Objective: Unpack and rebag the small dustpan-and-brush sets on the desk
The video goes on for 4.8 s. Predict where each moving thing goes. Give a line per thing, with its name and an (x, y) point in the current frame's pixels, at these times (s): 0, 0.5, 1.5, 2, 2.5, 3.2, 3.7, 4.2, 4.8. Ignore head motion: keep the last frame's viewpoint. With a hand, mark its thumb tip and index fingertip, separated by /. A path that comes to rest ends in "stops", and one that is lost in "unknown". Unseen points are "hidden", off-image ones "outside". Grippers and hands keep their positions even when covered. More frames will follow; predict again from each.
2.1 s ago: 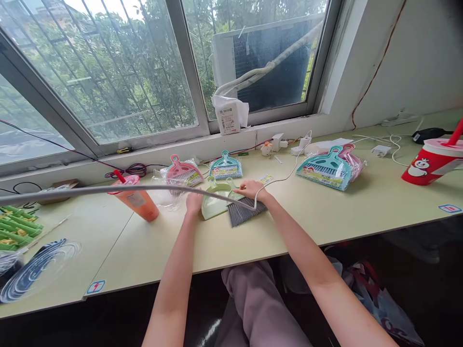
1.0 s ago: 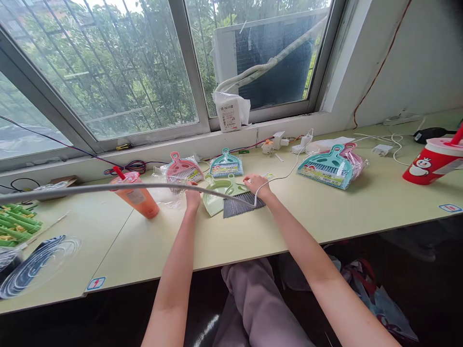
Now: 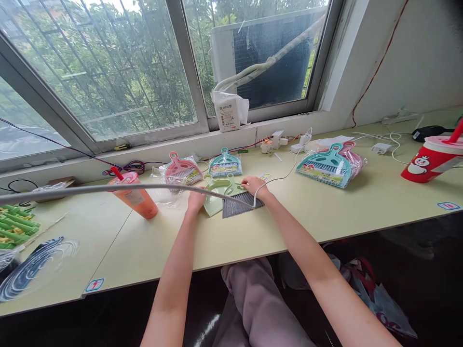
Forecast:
green dustpan: (216, 198) (230, 201) (231, 203) (228, 201) (222, 193) (214, 183) (219, 182) (220, 181) (221, 177)
green brush with gray bristles: (237, 200) (233, 196) (231, 199) (227, 199) (222, 191) (215, 180) (219, 179) (220, 178) (221, 176)
colorful paper label: (265, 178) (265, 178) (265, 178) (265, 178) (258, 178) (249, 177) (230, 183) (227, 181) (224, 178)
left hand: (205, 189)/(206, 190) (228, 189)/(224, 189) (225, 188)/(225, 186) (222, 189)/(221, 186) unknown
right hand: (242, 185)/(241, 186) (238, 178)/(237, 179) (233, 186)/(232, 181) (229, 187)/(229, 181) (246, 172)/(242, 173) (251, 173)/(250, 174) (223, 190)/(225, 178) unknown

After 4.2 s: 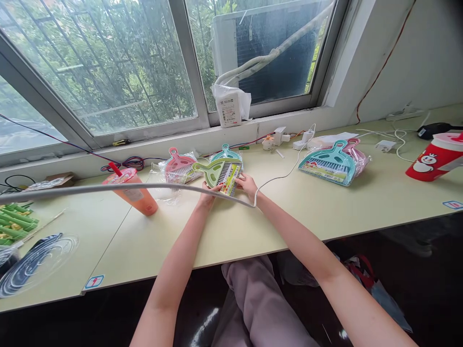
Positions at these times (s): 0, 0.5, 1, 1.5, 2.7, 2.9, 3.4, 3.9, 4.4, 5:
green dustpan: (221, 178) (222, 174) (226, 177) (233, 175) (237, 177) (237, 176) (235, 172) (229, 173) (234, 172) (237, 170)
green brush with gray bristles: (221, 175) (222, 173) (226, 175) (233, 173) (236, 175) (236, 174) (235, 170) (229, 171) (233, 170) (235, 168)
colorful paper label: (229, 178) (225, 175) (232, 178) (239, 176) (245, 176) (246, 175) (243, 173) (235, 175) (238, 175) (244, 175)
clear plastic bag: (166, 194) (166, 194) (166, 194) (172, 186) (195, 176) (200, 173) (216, 163) (213, 162) (222, 169) (224, 170)
left hand: (225, 185)/(215, 178) (225, 188)/(220, 178) (216, 179)/(209, 173) (185, 188)/(187, 181) (200, 185)/(213, 177) (204, 187)/(219, 175) (216, 191)/(229, 176) (216, 175)/(217, 172) (234, 183)/(232, 178) (241, 194)/(240, 187)

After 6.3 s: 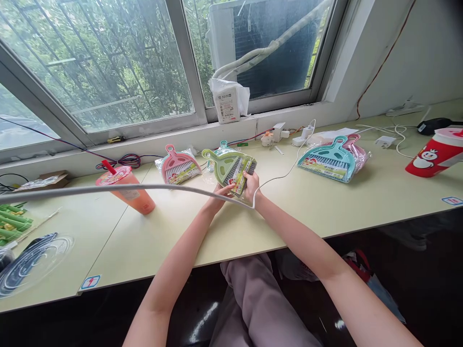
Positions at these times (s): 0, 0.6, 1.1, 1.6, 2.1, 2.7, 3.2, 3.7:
green dustpan: (233, 170) (231, 171) (212, 172) (220, 180) (227, 177) (229, 171) stops
green brush with gray bristles: (231, 168) (229, 169) (212, 170) (220, 178) (226, 175) (228, 169) stops
colorful paper label: (241, 175) (238, 175) (219, 173) (227, 179) (233, 180) (234, 178) (232, 175) (230, 179)
clear plastic bag: (225, 169) (225, 170) (213, 171) (222, 178) (228, 176) (229, 171) stops
left hand: (236, 185)/(236, 177) (234, 185)/(230, 180) (208, 181)/(207, 180) (216, 183)/(215, 182) (225, 188)/(216, 176) (225, 183)/(211, 168) (222, 178)/(211, 166) (218, 180)/(205, 170)

